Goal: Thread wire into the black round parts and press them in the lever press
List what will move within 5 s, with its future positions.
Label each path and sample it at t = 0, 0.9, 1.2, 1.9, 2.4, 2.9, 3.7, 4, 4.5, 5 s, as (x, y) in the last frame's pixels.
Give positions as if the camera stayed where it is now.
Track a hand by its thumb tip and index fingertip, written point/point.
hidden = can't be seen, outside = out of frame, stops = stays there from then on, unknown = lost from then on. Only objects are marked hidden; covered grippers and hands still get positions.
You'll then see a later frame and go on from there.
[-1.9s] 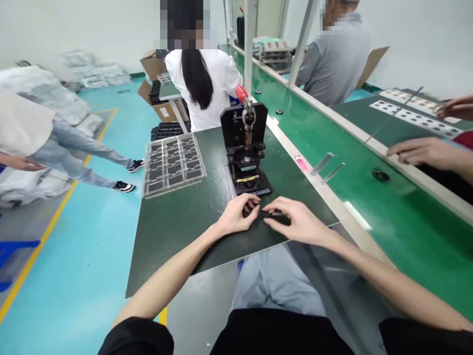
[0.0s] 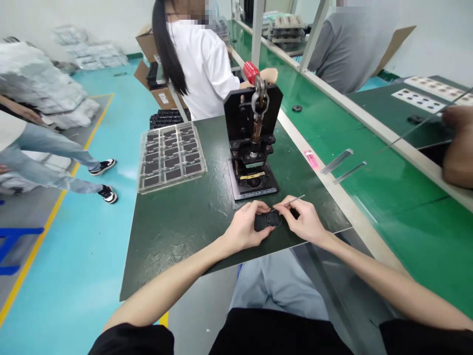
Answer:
thin metal pick tool: (293, 200) (274, 206) (299, 193) (282, 207) (281, 208) (276, 210) (291, 195) (288, 196) (279, 206) (363, 207)
right hand: (276, 205)/(276, 213) (269, 209)/(270, 217) (283, 198)/(283, 207) (292, 206)/(279, 203) (292, 206)/(279, 205) (276, 211)/(274, 212) (277, 203)/(281, 211) (275, 205)/(279, 213) (275, 207)/(281, 218) (338, 202)/(334, 193)

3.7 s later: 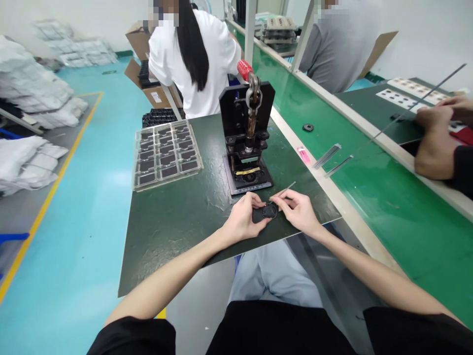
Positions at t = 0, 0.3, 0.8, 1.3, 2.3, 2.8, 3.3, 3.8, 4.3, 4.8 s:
black round part: (265, 211) (265, 211) (264, 213) (263, 212) (251, 176) (251, 176) (251, 176) (251, 176) (250, 177) (255, 176)
black round part: (308, 127) (308, 127) (308, 127) (308, 127) (327, 143) (358, 215) (282, 217) (265, 211) stops
red-handled press lever: (245, 69) (245, 69) (245, 69) (245, 69) (245, 69) (245, 71) (256, 113) (246, 140) (254, 53) (245, 69)
thin metal pick tool: (285, 189) (282, 191) (274, 200) (351, 198) hidden hidden (292, 236) (275, 228) hidden hidden
left hand: (269, 220)/(259, 205) (270, 220)/(259, 206) (269, 220)/(259, 206) (268, 217)/(257, 200) (228, 163)/(221, 161) (245, 91)/(228, 71) (266, 116)/(274, 106) (260, 145)/(265, 143) (265, 67)/(270, 44) (205, 159)/(210, 158)
right hand: (272, 197)/(276, 205) (270, 200)/(274, 207) (270, 201)/(276, 212) (328, 194)/(324, 186) (314, 146)/(317, 144) (342, 218)/(345, 206) (275, 223)/(272, 209) (260, 222)/(256, 206) (242, 180)/(249, 171) (245, 179)/(252, 172)

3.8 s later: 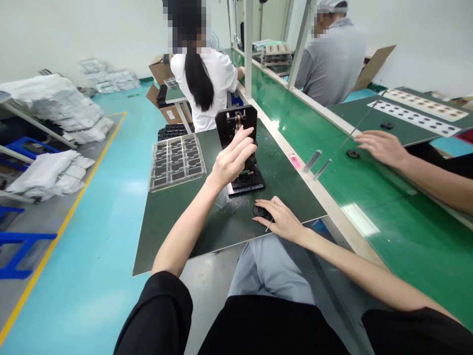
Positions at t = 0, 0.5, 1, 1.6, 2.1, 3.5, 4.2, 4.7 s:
black round part: (244, 177) (244, 179) (247, 177) (351, 163) (315, 160) stops
red-handled press lever: (239, 148) (240, 86) (234, 97) stops
thin metal pick tool: (269, 226) hidden hidden hidden (360, 165) (257, 168) (278, 196) (280, 202)
left hand: (248, 152)/(255, 150) (247, 96)/(250, 80) (207, 164)/(210, 163) (267, 216)/(268, 203) (265, 219)/(266, 208) (268, 226)/(267, 209) (268, 223)/(261, 206) (267, 222)/(261, 205)
right hand: (255, 220)/(252, 206) (240, 183)/(247, 176) (242, 182)/(249, 176) (347, 169)/(355, 167) (351, 162)/(351, 171) (244, 172)/(246, 177) (263, 202)/(269, 211) (267, 205)/(271, 215)

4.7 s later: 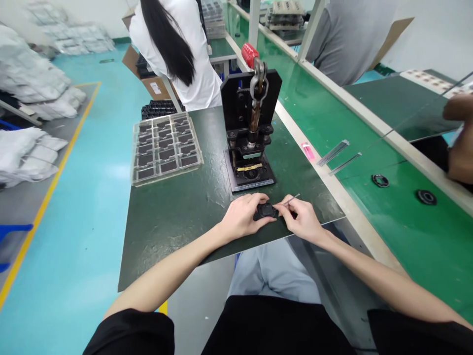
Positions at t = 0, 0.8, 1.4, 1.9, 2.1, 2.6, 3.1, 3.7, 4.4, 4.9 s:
thin metal pick tool: (290, 200) (296, 193) (285, 201) (280, 204) (280, 204) (280, 204) (279, 196) (281, 197) (285, 193) (281, 199)
right hand: (276, 204)/(279, 214) (282, 198)/(280, 206) (291, 197)/(279, 195) (286, 200)/(274, 200) (286, 200)/(274, 199) (286, 202)/(273, 200) (275, 202)/(278, 209) (277, 202)/(282, 212) stops

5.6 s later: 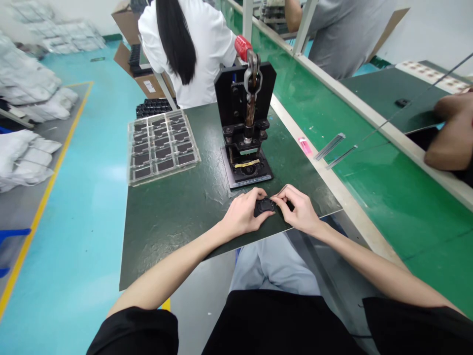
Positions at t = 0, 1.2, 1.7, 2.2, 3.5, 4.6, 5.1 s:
black round part: (266, 205) (266, 206) (266, 206) (266, 207) (243, 172) (248, 168) (248, 168)
red-handled press lever: (243, 47) (243, 47) (243, 47) (243, 47) (243, 47) hidden (265, 126)
thin metal pick tool: (279, 193) (277, 195) (280, 195) (279, 196) (295, 192) hidden (281, 161)
left hand: (272, 214)/(265, 198) (271, 214)/(265, 199) (272, 213)/(265, 200) (272, 213)/(265, 200) (251, 174)/(239, 165) (251, 180)/(225, 159) (251, 180)/(225, 162)
right hand: (275, 197)/(279, 206) (273, 199)/(279, 209) (274, 199)/(279, 208) (274, 196)/(281, 206) (285, 186)/(277, 178) unknown

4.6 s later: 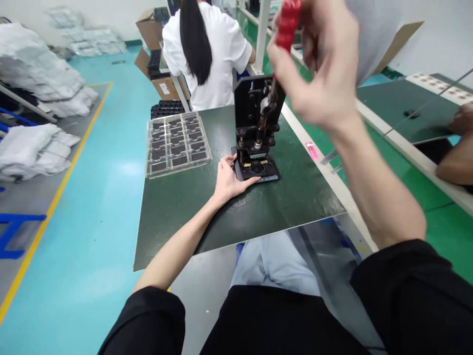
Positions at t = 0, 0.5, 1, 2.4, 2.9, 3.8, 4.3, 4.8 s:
black round part: (256, 169) (256, 169) (256, 169) (396, 167) (396, 155) (396, 130) stops
red-handled press lever: hidden (276, 128) (262, 62) (246, 59) stops
thin metal pick tool: hidden (288, 161) (294, 33) hidden hidden hidden hidden hidden
left hand: (257, 180)/(234, 159) (257, 179)/(234, 161) (258, 180)/(234, 162) (244, 177)/(225, 161) (244, 176)/(223, 161) (243, 180)/(228, 166) (243, 181)/(231, 169) (242, 181)/(232, 168)

